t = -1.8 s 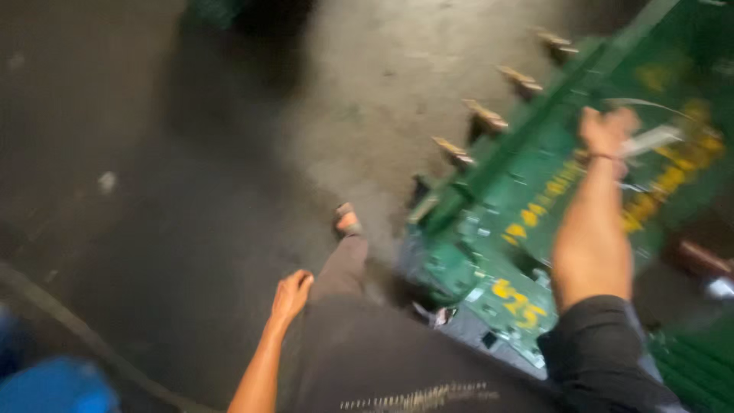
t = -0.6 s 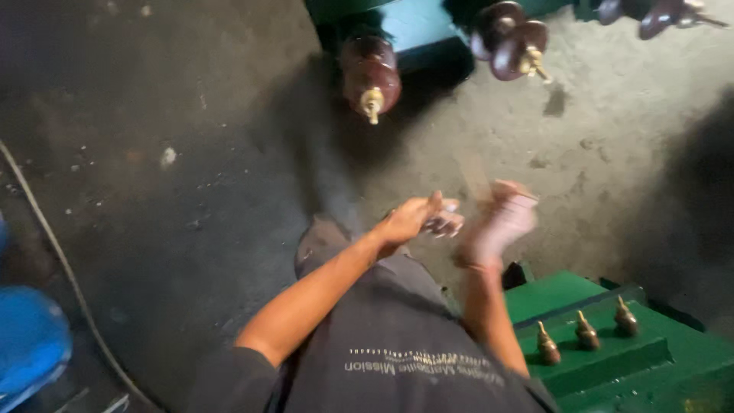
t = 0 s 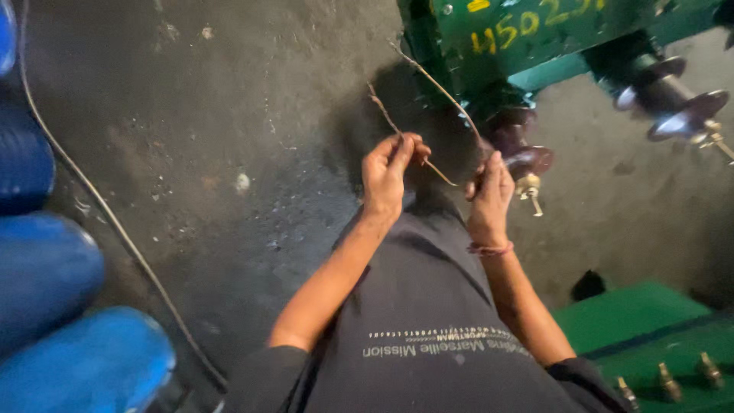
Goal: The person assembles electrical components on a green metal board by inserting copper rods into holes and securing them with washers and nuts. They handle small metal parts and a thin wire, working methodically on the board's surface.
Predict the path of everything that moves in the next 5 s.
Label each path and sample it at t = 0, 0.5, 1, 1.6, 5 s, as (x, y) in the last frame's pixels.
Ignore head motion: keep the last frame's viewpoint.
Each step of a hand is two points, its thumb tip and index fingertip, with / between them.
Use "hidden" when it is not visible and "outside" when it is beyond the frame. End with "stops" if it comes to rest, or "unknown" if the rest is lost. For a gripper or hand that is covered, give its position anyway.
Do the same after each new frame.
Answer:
bent thin wire: (476, 166) (459, 87) (446, 78) (360, 78) hidden
left hand: (409, 137)/(420, 137) outside outside (516, 3)/(523, 20) unknown
right hand: (498, 155)/(480, 172) (465, 95)/(455, 117) (450, 79)/(438, 102) (367, 86)/(346, 75) unknown

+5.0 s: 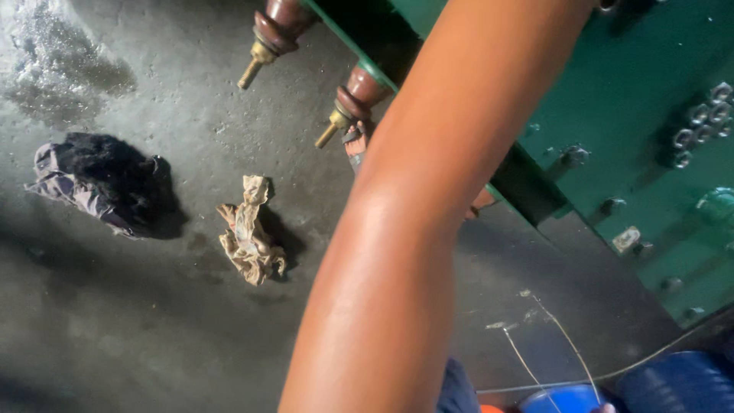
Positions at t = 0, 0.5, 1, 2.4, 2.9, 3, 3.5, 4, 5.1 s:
bent thin wire: hidden hidden (604, 357) (649, 378) (661, 379) (659, 391) outside outside outside

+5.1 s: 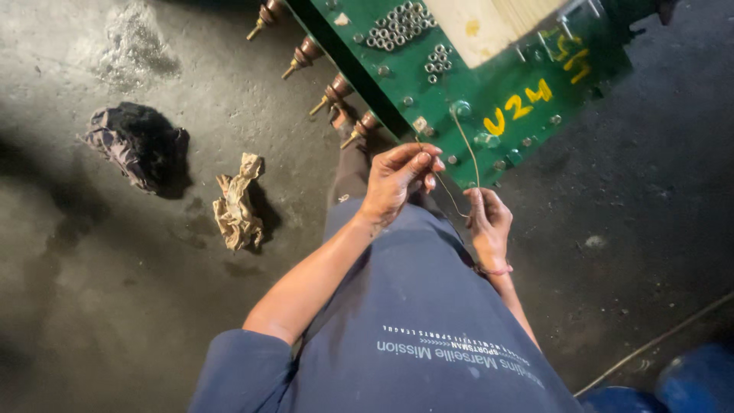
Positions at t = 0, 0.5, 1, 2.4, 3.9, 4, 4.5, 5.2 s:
bent thin wire: (475, 201) (495, 218) (492, 219) (491, 222) (530, 245) (531, 248) (530, 242) (536, 231)
brass-coloured hex nut: hidden hidden hidden (443, 117) (455, 104) stops
left hand: (426, 158)/(437, 154) (427, 12)/(434, 3) unknown
right hand: (476, 192)/(468, 193) (495, 212)/(489, 214) (492, 212)/(482, 215) (492, 216)/(482, 217) (533, 240)/(521, 240) (533, 241)/(521, 242) (533, 237)/(521, 237) (540, 224)/(532, 223)

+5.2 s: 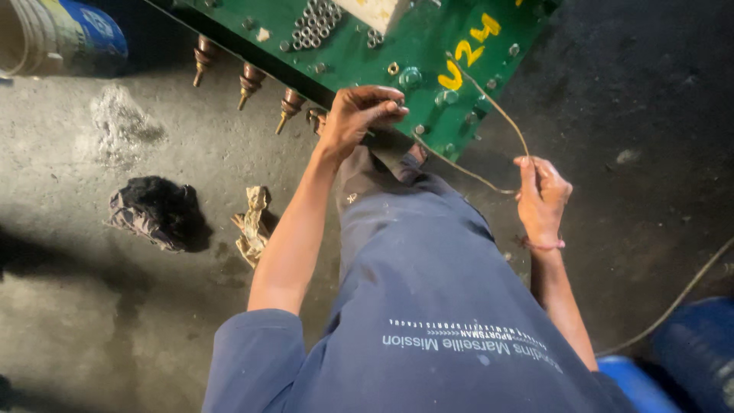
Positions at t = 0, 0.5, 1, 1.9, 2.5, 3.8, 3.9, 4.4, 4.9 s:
bent thin wire: (524, 168) (527, 161) (530, 161) (485, 134) (474, 134) (541, 145) stops
left hand: (393, 105)/(399, 94) (409, 135)/(417, 125) (406, 132)/(414, 122) (403, 136)/(407, 120) (388, 142)/(390, 118) (352, 68)/(356, 53) (351, 58)/(358, 47) (371, 41)/(373, 36) (382, 51)/(385, 50)
right hand: (525, 159)/(519, 160) (527, 151)/(524, 152) (529, 150)/(527, 150) (489, 131)/(478, 136) (484, 126)/(468, 140) (549, 139)/(529, 153) (550, 141)/(529, 157) stops

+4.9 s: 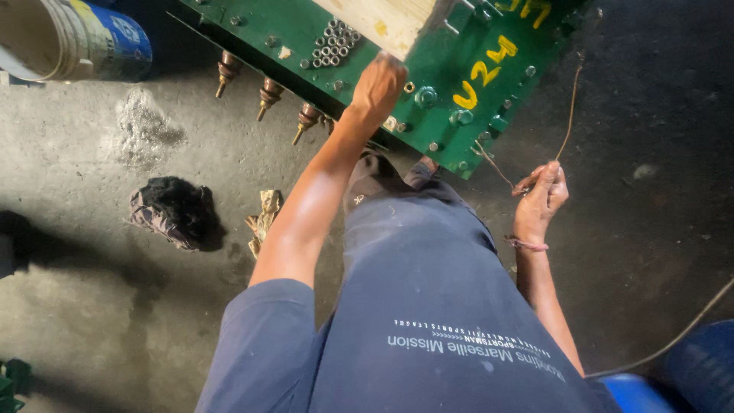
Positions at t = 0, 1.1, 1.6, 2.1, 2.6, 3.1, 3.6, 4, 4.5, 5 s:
bent thin wire: (550, 168) (546, 165) (539, 162) (531, 160) (499, 147) (491, 145) (489, 142) (504, 144) (510, 147) (514, 149)
bunch of small steel nuts: (397, 71) (372, 69) (397, 97) (437, 153) (477, 165) (480, 175) (478, 179) (481, 178) (485, 179) (489, 181)
left hand: (395, 68)/(398, 67) (382, 71)/(385, 68) (401, 95)/(404, 89) (437, 153)/(444, 141) (433, 163)/(456, 138) (431, 169)/(474, 124) (398, 139)/(428, 117) (415, 143)/(432, 129) (421, 129)/(430, 133) (407, 149)/(419, 125)
right hand: (554, 164)/(533, 177) (551, 163)/(531, 177) (543, 158)/(524, 174) (536, 152)/(520, 169) (505, 140)/(488, 153) (494, 136)/(478, 151) (499, 138)/(483, 153) (512, 138)/(496, 154) (517, 141)/(502, 155) (518, 143)/(503, 156)

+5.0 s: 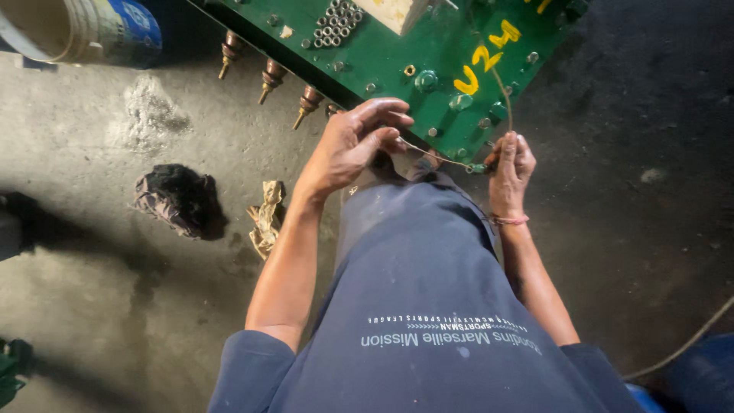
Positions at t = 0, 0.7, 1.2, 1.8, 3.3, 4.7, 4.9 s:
bent thin wire: (505, 141) (508, 139) (488, 133) (479, 138) (507, 153) (488, 161) (486, 161)
bunch of small steel nuts: (475, 169) (478, 167) (461, 166) (471, 186) (512, 195) (491, 199) (488, 200)
left hand: (396, 135)/(409, 112) (398, 147)/(419, 125) (425, 159)/(435, 141) (417, 147)/(425, 128) (329, 44)/(328, 23) (335, 20)/(336, 24) (338, 26)/(341, 26)
right hand: (512, 137)/(497, 150) (515, 134)/(502, 149) (494, 130)/(478, 148) (484, 136)/(472, 162) (509, 152)/(510, 177) (493, 156)/(492, 184) (490, 155)/(491, 183)

